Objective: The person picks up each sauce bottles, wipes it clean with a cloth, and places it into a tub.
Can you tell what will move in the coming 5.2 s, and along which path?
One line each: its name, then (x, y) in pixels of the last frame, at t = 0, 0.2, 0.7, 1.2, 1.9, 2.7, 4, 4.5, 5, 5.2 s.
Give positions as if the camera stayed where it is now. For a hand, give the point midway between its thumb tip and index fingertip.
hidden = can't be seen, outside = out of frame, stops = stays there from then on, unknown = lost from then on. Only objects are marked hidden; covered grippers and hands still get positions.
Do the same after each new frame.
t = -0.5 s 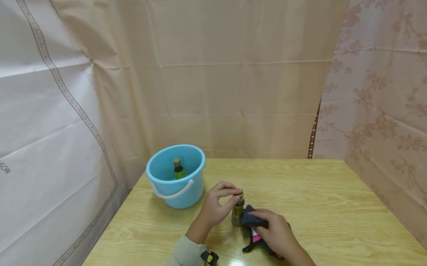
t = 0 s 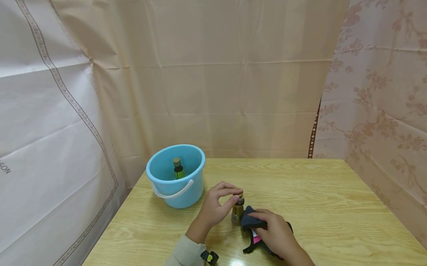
dark gray cloth with pink label: (258, 229) (258, 229) (257, 226) (257, 221) (256, 220) (258, 225) (257, 229) (256, 224) (256, 220) (256, 218)
right hand: (250, 221) (250, 220) (251, 216) (253, 210) (254, 209) (254, 216) (252, 222) (253, 216) (253, 210) (254, 208)

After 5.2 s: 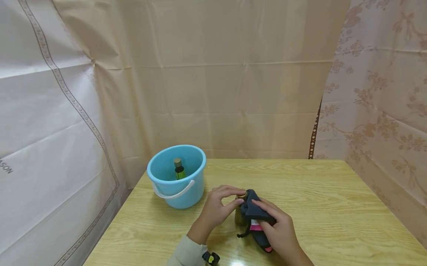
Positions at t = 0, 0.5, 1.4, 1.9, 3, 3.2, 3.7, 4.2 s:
dark gray cloth with pink label: (257, 219) (257, 219) (257, 221) (257, 221) (256, 227) stops
right hand: (254, 208) (253, 208) (253, 211) (254, 212) (250, 220) stops

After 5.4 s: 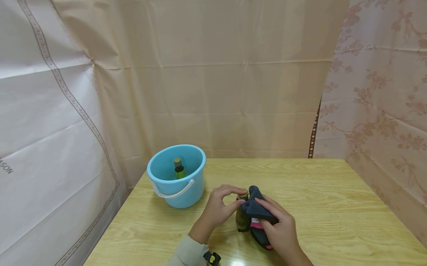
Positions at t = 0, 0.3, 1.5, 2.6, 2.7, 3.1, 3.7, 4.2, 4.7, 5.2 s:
dark gray cloth with pink label: (258, 216) (259, 214) (257, 219) (257, 221) (257, 222) (258, 227) (259, 230) (259, 230) (259, 230) (258, 226)
right hand: (257, 206) (258, 205) (255, 209) (255, 211) (254, 212) (253, 217) (253, 220) (253, 221) (252, 221) (253, 216)

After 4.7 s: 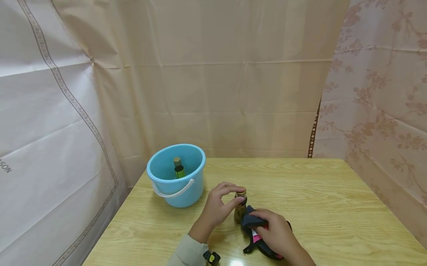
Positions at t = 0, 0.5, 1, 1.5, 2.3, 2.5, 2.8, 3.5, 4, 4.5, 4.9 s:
dark gray cloth with pink label: (258, 230) (258, 226) (258, 222) (257, 218) (257, 219) (257, 219) (258, 220) (259, 226) (257, 229) stops
right hand: (252, 220) (252, 215) (254, 211) (258, 208) (257, 208) (257, 209) (256, 210) (254, 215) (251, 220) stops

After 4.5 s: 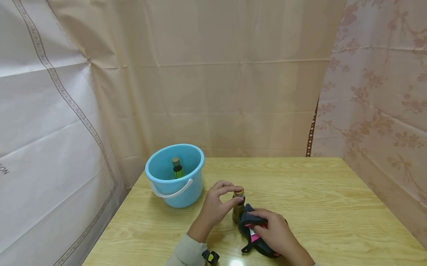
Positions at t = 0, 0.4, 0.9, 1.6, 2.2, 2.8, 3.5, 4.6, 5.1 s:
dark gray cloth with pink label: (256, 228) (256, 228) (255, 227) (255, 219) (254, 213) (252, 216) (254, 220) (254, 227) (254, 227)
right hand: (250, 221) (250, 221) (250, 217) (255, 205) (253, 197) (251, 198) (250, 204) (249, 213) (249, 213)

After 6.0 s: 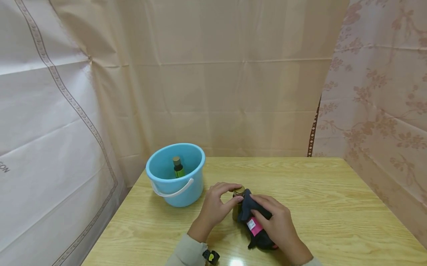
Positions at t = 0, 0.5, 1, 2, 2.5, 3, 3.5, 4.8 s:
dark gray cloth with pink label: (256, 219) (257, 217) (257, 218) (256, 225) (255, 228) (256, 229) (254, 227) (254, 222)
right hand: (251, 204) (253, 201) (252, 202) (251, 209) (250, 212) (250, 213) (249, 211) (250, 205)

